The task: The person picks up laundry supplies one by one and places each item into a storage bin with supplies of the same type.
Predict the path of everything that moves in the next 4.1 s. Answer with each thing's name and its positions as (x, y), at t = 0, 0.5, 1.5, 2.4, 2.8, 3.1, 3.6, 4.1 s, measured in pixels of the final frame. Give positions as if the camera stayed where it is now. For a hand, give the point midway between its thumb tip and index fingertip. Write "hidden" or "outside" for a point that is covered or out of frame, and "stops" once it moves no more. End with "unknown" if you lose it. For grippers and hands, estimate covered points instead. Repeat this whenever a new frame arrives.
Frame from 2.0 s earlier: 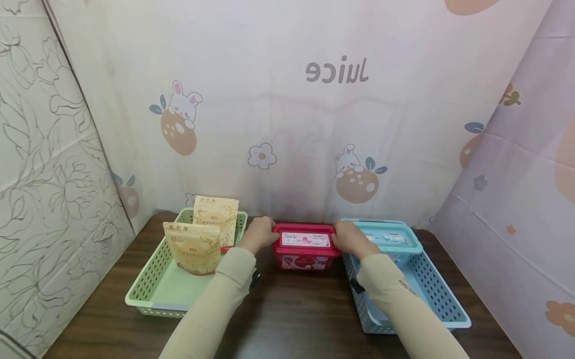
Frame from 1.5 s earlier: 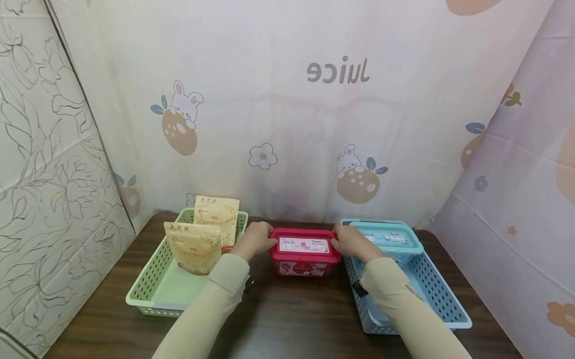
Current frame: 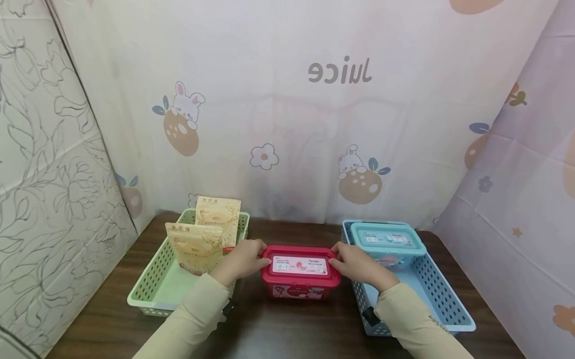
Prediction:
red laundry pod box: (300, 271) (300, 272) (301, 272) (300, 271) (300, 271) (300, 271) (301, 265) (301, 260)
left hand: (277, 258) (276, 257) (275, 262) (275, 260) (275, 260) (274, 259) (274, 252) (273, 245)
right hand: (339, 261) (339, 261) (342, 263) (342, 264) (341, 264) (341, 263) (345, 257) (349, 251)

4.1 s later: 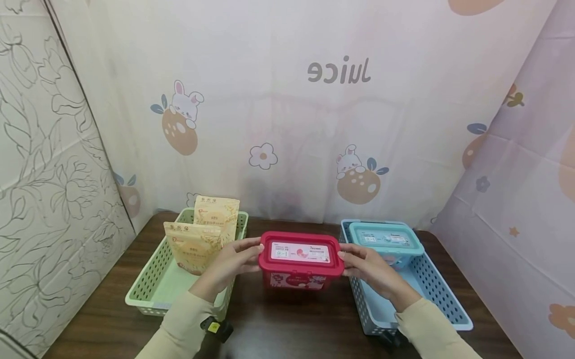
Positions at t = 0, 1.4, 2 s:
red laundry pod box: (300, 259) (310, 254) (330, 257)
left hand: (272, 245) (279, 240) (299, 242)
right hand: (347, 250) (360, 244) (380, 248)

